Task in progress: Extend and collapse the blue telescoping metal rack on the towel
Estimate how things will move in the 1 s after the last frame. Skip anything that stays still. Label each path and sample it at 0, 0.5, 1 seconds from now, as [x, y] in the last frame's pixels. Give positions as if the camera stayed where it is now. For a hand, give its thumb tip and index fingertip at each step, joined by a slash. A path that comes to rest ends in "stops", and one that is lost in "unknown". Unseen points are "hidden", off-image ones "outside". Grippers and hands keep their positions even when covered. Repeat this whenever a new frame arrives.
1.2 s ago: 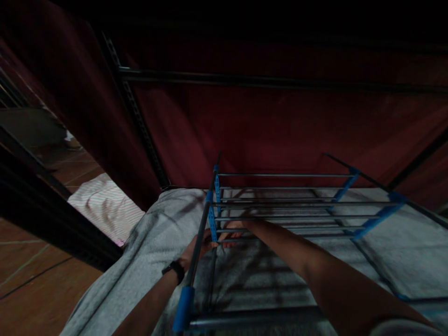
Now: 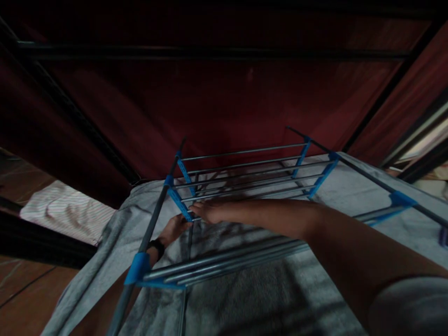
right hand: [202, 222]/[195, 221] [252, 204]/[248, 210] [357, 166]/[347, 167]

